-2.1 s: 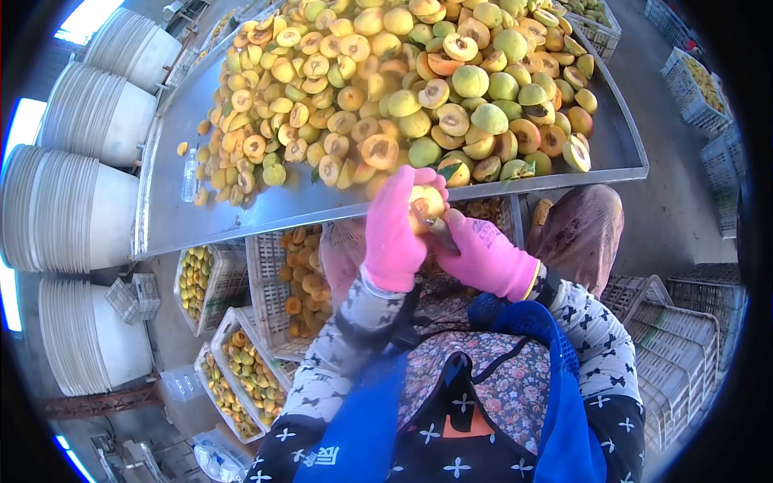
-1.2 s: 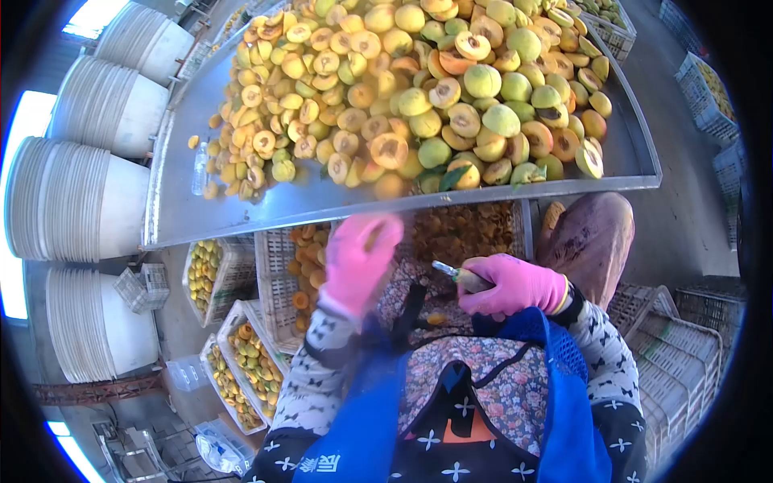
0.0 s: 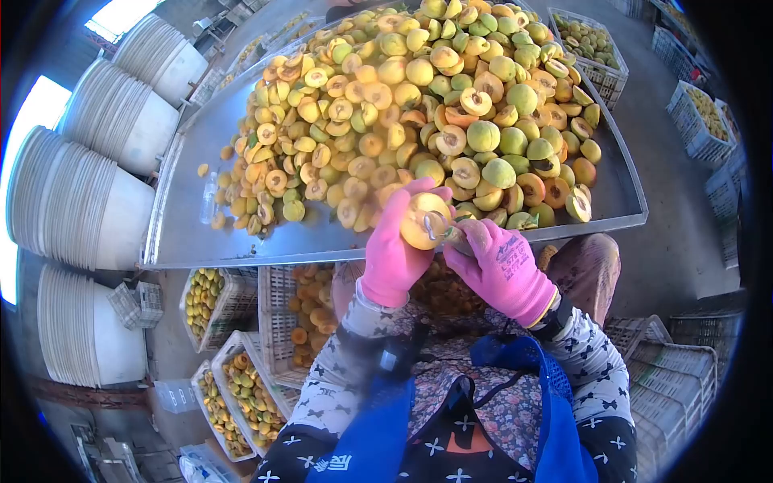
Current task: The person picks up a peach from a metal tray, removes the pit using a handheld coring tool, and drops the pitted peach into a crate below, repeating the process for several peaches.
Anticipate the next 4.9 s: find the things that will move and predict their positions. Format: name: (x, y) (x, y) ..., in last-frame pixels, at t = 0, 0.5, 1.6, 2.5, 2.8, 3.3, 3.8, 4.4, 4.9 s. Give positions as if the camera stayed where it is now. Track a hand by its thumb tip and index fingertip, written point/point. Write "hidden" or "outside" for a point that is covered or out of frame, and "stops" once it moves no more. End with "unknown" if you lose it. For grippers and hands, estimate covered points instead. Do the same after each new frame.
metal coring tool: (452, 235) (460, 216) (457, 267) (441, 281) (447, 287) (443, 313) (495, 261) (450, 224) (489, 233)
yellow peach half: (425, 221) (444, 246) (437, 256) (433, 258) (440, 257) (423, 281) hidden hidden hidden
orange peach half with dark pit: (391, 196) (391, 196) (391, 196) (391, 196) (391, 196) (391, 196) (391, 196) (391, 196) (407, 221)
left hand: (413, 202)/(428, 182) (442, 224)/(459, 202) (431, 228)/(453, 228) (422, 219)/(444, 234) (442, 226)/(452, 238) (433, 245)/(443, 263) (378, 206)/(358, 179) (383, 205)/(379, 195) (422, 232)/(407, 209)
right hand: (449, 255)/(460, 227) (450, 239)/(459, 213) (457, 285)/(462, 264) (434, 308)/(436, 307) (439, 317)/(443, 318) (442, 343)/(441, 340) (491, 274)/(501, 265) (441, 244)/(446, 237) (479, 252)/(480, 241)

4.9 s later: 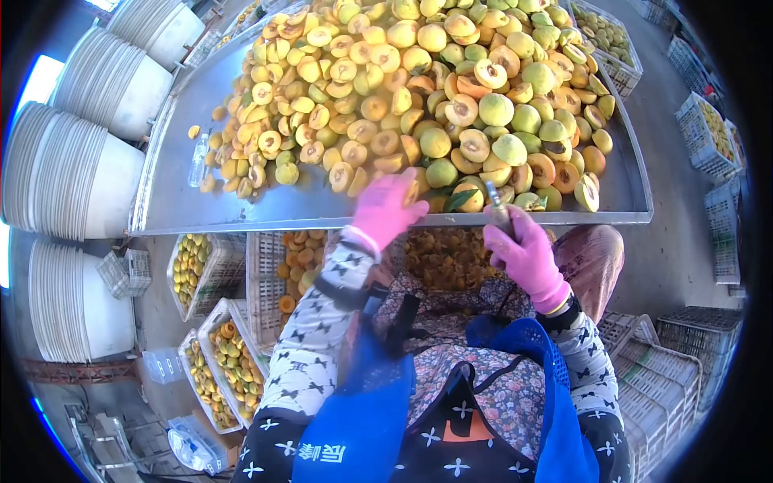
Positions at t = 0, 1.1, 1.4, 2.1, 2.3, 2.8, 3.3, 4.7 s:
metal coring tool: (499, 211) (443, 241) (447, 249) (446, 243) (447, 238) (441, 251) (452, 231) (438, 250)
orange peach half with dark pit: (409, 191) (434, 221) (434, 230) (428, 221) (418, 225) (429, 226) (420, 219) (429, 229)
left hand: (425, 204)/(410, 178) (425, 197)/(430, 186) (441, 214)/(442, 203) (404, 206)/(428, 179) (390, 202)/(419, 186) (421, 209)/(421, 188) (401, 194)/(412, 176) (418, 208)/(431, 198)
right hand: (488, 231)/(489, 219) (439, 265)/(448, 245) (447, 266)/(457, 252) (446, 263)/(453, 243) (454, 259)/(458, 234) (436, 277)/(445, 252) (456, 251)/(461, 231) (431, 272)/(443, 250)

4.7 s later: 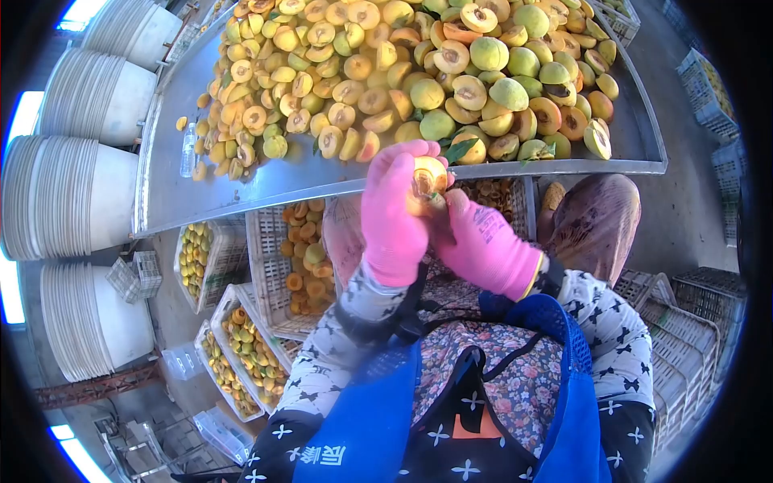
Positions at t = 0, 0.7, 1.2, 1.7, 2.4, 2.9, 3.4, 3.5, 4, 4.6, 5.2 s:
metal coring tool: (440, 208) (448, 223) (466, 227) (453, 224) (456, 225) (459, 230) (452, 232) (454, 235) (474, 234) (450, 245) (447, 237)
orange peach half with dark pit: (425, 184) (438, 189) (457, 195) (438, 191) (439, 192) (440, 200) (440, 199) (438, 205) (410, 198) (415, 211) (428, 221)
left hand: (410, 160)/(424, 148) (425, 146)/(446, 166) (460, 154)/(472, 186) (406, 146)/(446, 162) (411, 143)/(452, 168) (418, 154)/(452, 175) (412, 152)/(449, 174) (412, 153)/(451, 180) (397, 178)/(421, 167) (426, 221)/(417, 190) (420, 216)/(426, 200)
right hand: (434, 233)/(445, 207) (436, 263)/(438, 257) (460, 267)/(460, 261) (445, 264)/(447, 256) (450, 265)/(452, 260) (451, 265)/(453, 258) (449, 264)/(451, 257) (453, 270)/(455, 261) (479, 263)/(480, 237) (459, 264)/(455, 230) (461, 249)/(455, 224)

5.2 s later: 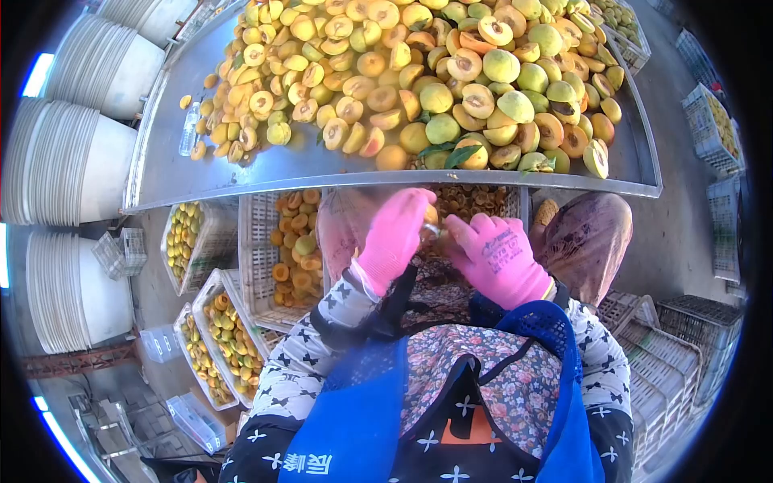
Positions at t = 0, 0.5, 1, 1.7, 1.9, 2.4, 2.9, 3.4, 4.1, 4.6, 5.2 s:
metal coring tool: (444, 237) (444, 239) (484, 244) (522, 104) (480, 106) (453, 138) (456, 172) (447, 184) (440, 214) (436, 220) (489, 264)
orange peach half with dark pit: (428, 219) (416, 222) (288, 257) hidden hidden hidden hidden hidden hidden hidden hidden
blushed orange peach half: (373, 142) (373, 142) (373, 142) (373, 142) (370, 154) (384, 132) (399, 160) (413, 170) (427, 183) (425, 185) (298, 237)
left hand: (420, 213)/(427, 198) (421, 220)/(427, 202) (294, 193)/(302, 188) (377, 151)/(376, 121) (371, 164)/(368, 133) (382, 134)/(387, 109) (380, 141)/(399, 121) (409, 157)/(408, 129) (405, 144)/(424, 139) (400, 142)/(430, 162) (299, 192)/(313, 186)
right hand: (457, 249)/(454, 224) (465, 248)/(462, 221) (484, 255)/(489, 237) (526, 109)/(522, 75) (480, 113)/(471, 86) (438, 165)/(450, 131) (447, 200)/(460, 167) (438, 210)/(451, 179) (427, 242)/(438, 210) (427, 243)/(440, 225) (488, 285)/(493, 265)

